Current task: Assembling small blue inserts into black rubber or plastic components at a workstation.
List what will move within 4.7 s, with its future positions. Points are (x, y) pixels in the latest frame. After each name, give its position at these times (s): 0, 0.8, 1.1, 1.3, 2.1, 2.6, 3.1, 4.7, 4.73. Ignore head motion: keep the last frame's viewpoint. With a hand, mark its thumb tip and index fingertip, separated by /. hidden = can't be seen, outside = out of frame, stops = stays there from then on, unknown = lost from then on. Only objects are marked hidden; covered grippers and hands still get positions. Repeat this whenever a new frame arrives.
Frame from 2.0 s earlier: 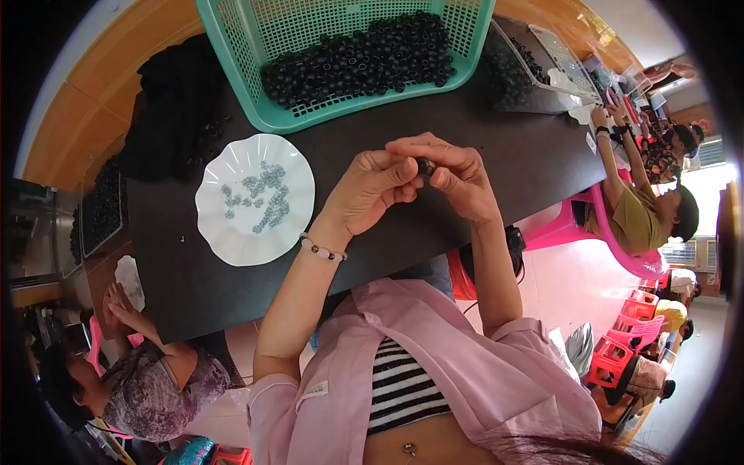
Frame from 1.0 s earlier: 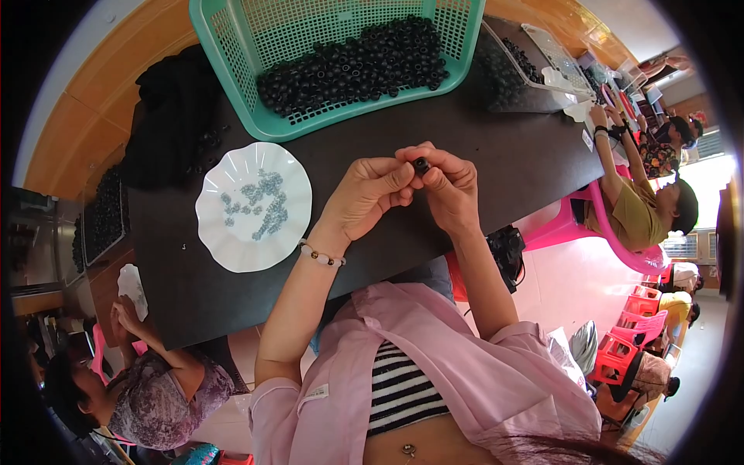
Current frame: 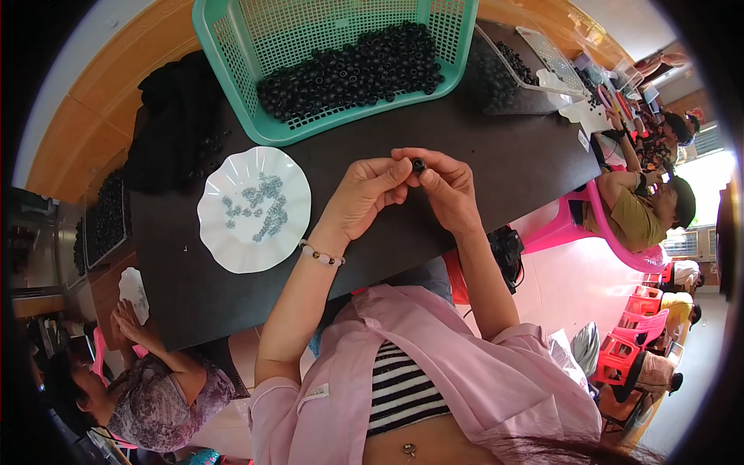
left hand: (402, 163)/(413, 170) (303, 126)/(336, 134) (348, 135)/(375, 150) (355, 136)/(382, 152) (356, 135)/(377, 148) (375, 141)/(380, 138) (384, 145)/(396, 134) (373, 143)/(386, 150) (374, 143)/(386, 150)
right hand: (430, 171)/(405, 154) (547, 52)/(545, 42) (450, 82)/(445, 77) (377, 115)/(370, 108) (330, 108)/(326, 101) (395, 149)/(393, 136) (405, 156)/(403, 130) (394, 162)/(397, 143) (395, 162)/(397, 143)

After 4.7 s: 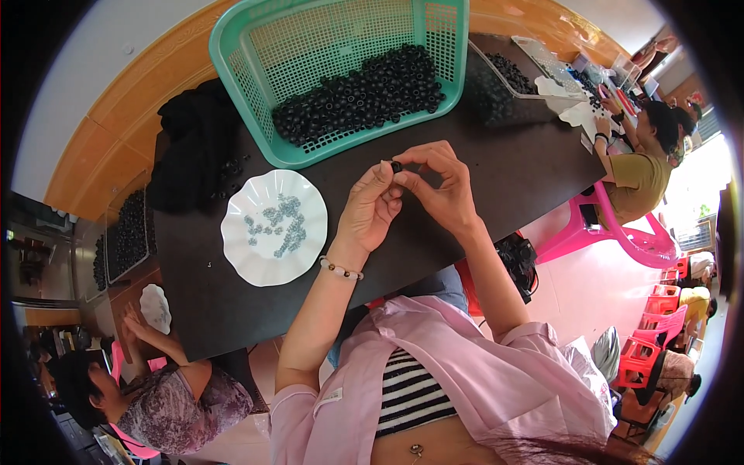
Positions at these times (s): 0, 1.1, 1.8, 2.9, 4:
black round plastic component: (395, 167) (382, 162) (370, 252) (383, 241) (345, 260)
small blue insert: hidden hidden (363, 205) (384, 242) hidden
left hand: (381, 162)/(393, 168) (372, 161)/(383, 155) (356, 255)/(370, 242) (370, 246)/(381, 239) (333, 264)/(347, 254)
right hand: (401, 179)/(402, 161) (417, 182)/(417, 162) (369, 210)/(365, 199) (396, 239)/(385, 230) (341, 177)/(337, 177)

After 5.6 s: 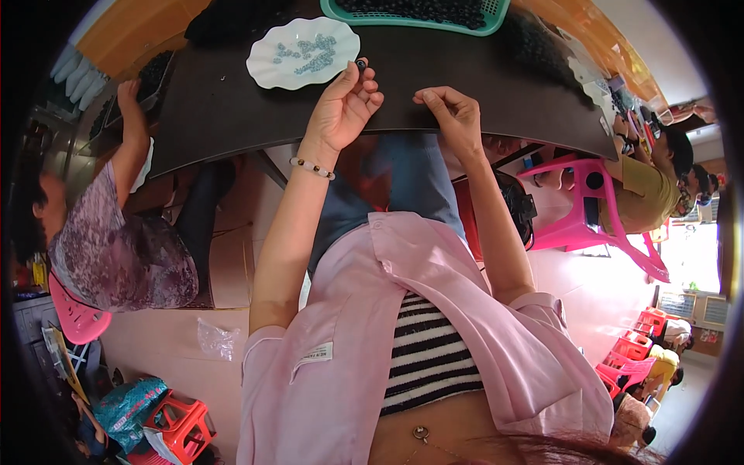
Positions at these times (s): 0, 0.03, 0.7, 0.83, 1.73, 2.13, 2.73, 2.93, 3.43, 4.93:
black round plastic component: (362, 64) (361, 64) (363, 74) (362, 74) (362, 81) (359, 83) (362, 84) (368, 83) (369, 83) (372, 60)
left hand: (345, 63)/(360, 62) (346, 64)/(360, 63) (348, 73)/(364, 73) (348, 74)/(364, 73) (348, 81)/(364, 80) (346, 85)/(363, 81) (348, 84)/(365, 80) (354, 83)/(372, 81) (354, 84)/(370, 84) (361, 59)/(376, 57)
right hand: (427, 92)/(418, 94) (426, 92)/(417, 95) (425, 104)/(419, 106) (424, 104)/(419, 107) (391, 194)/(396, 193) (384, 159)/(387, 144) (376, 159)/(380, 143) (384, 157)/(385, 141) (384, 154)/(383, 137) (414, 160)/(420, 141)

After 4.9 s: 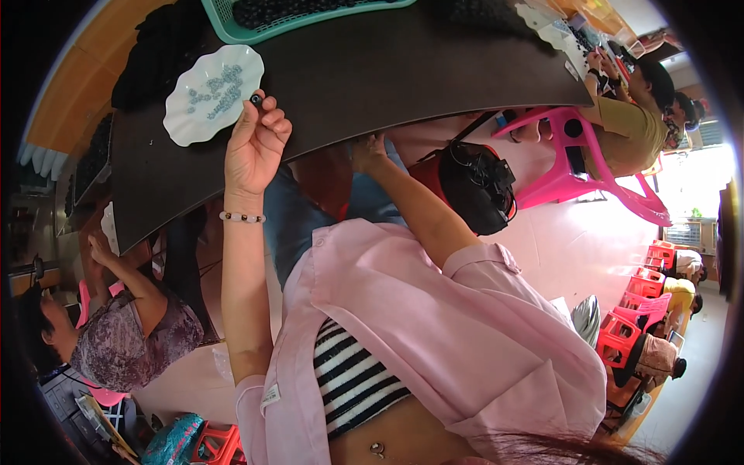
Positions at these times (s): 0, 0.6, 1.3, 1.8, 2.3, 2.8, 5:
black round plastic component: (256, 100) (264, 96) (257, 120) (246, 140) (246, 132) (257, 125) (260, 133)
left hand: (243, 104)/(260, 94) (252, 98)/(267, 91) (243, 123)/(261, 114) (237, 137)/(248, 137) (238, 130)/(248, 128) (245, 127)/(264, 120) (245, 138)/(265, 129)
right hand: (348, 156)/(350, 132) (355, 156)/(348, 134) (340, 120)/(340, 99) (370, 125)/(372, 107) (395, 143)/(398, 126) (393, 155)/(395, 137) (237, 6)/(229, 6)

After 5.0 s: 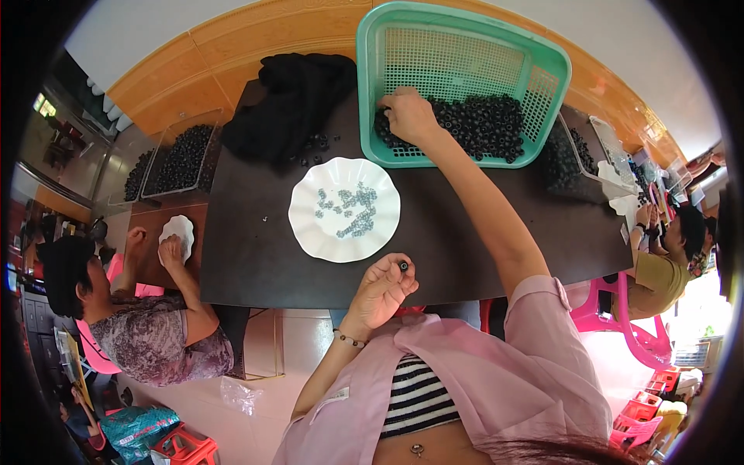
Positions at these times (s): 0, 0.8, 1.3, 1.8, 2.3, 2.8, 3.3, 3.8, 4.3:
black round plastic component: (403, 265) (401, 266) (400, 267) (401, 266) (404, 263) (414, 260) (418, 263) (419, 266) (426, 280)
small black ring cap: hidden hidden hidden hidden hidden (432, 253) (431, 263) (426, 267) (429, 282)
left hand: (392, 266)/(406, 262) (390, 265)/(405, 262) (389, 266)/(405, 263) (389, 266)/(404, 262) (392, 262)/(407, 260) (402, 257)/(417, 257) (405, 260)/(420, 260) (407, 265)/(420, 262) (415, 280)/(423, 274)
right hand: (391, 111)/(382, 106) (397, 131)/(387, 127) (409, 140)/(399, 136) (403, 165)/(397, 156) (419, 185)/(419, 177) (439, 253)/(433, 245) (438, 263)/(435, 255) (432, 270)/(430, 263) (433, 284)/(417, 266)

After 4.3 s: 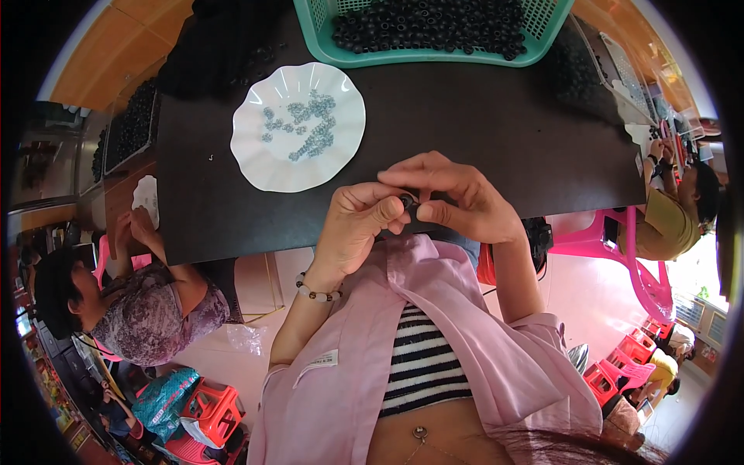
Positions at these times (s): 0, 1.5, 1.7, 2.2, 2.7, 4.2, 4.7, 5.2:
black round plastic component: (408, 203) (418, 196) (419, 196) (406, 188) hidden hidden hidden hidden
left hand: (394, 203)/(406, 194) (400, 192)/(413, 198) (403, 194)/(415, 200) (393, 187)/(410, 191) (379, 183)/(394, 175) (388, 183)/(406, 173) unknown
right hand: (417, 210)/(395, 185) (428, 202)/(401, 177) (428, 203)/(401, 179) (414, 195)/(398, 179) (591, 80)/(595, 62) (375, 45)/(361, 30) (367, 43)/(360, 34) (362, 44)/(356, 34)

